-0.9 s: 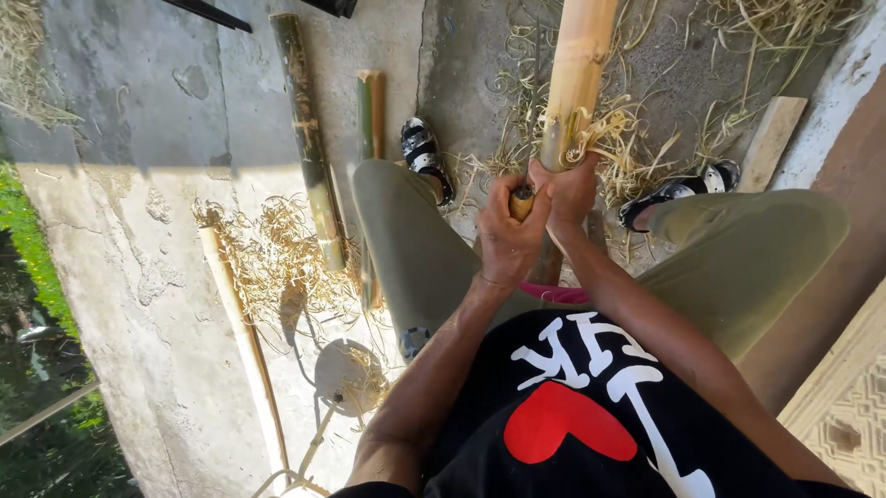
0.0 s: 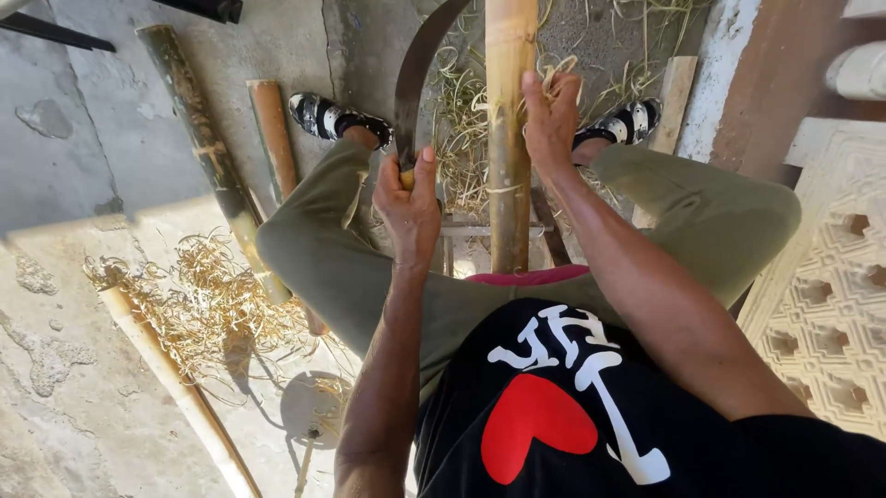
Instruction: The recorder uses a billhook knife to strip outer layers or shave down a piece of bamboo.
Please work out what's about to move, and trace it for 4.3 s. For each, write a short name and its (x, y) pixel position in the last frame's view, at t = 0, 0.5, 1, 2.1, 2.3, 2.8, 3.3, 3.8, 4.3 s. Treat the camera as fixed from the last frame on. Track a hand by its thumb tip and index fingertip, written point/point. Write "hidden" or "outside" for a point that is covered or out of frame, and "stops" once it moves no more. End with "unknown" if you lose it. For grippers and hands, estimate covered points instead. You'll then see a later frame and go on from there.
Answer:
curved billhook knife: (411, 76) (397, 77) (352, 82) (535, 59) (539, 124) (525, 21) (530, 136) (524, 49) (533, 157)
handful of bamboo shavings: (556, 77) (565, 118) (777, 99) hidden hidden hidden hidden hidden hidden
left hand: (425, 148)/(418, 175) (416, 147)/(406, 176) (381, 142)/(382, 159) (508, 82)/(483, 93) (514, 154)/(488, 160) (502, 50)/(476, 40) (514, 161)/(487, 150) (508, 66)/(482, 52) (512, 175)/(489, 160)
right hand: (530, 76)/(550, 83) (563, 129)/(568, 161) (803, 78)/(799, 114) (567, 69)/(577, 67) (566, 133)/(576, 140) (547, 39)/(555, 21) (554, 148)/(570, 158) (558, 58)/(568, 52) (557, 171)/(577, 181)

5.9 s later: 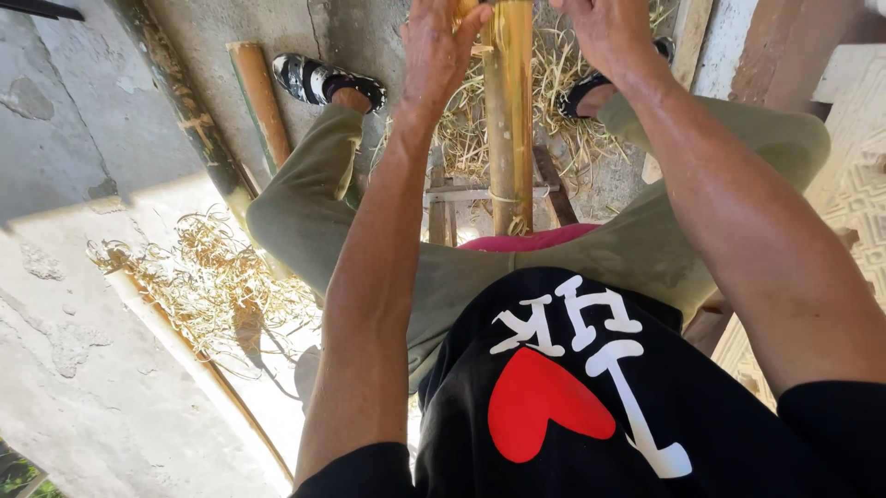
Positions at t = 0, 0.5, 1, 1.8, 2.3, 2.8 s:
left hand: (487, 3)/outside (491, 194)/(479, 173) (485, 11)/outside (484, 11)/(470, 2) (487, 198)/(476, 175) unknown
right hand: (564, 2)/(570, 10) (550, 194)/(569, 200) (571, 10)/(570, 9) (565, 5)/(572, 12) (545, 197)/(570, 205) (565, 33)/(572, 34)

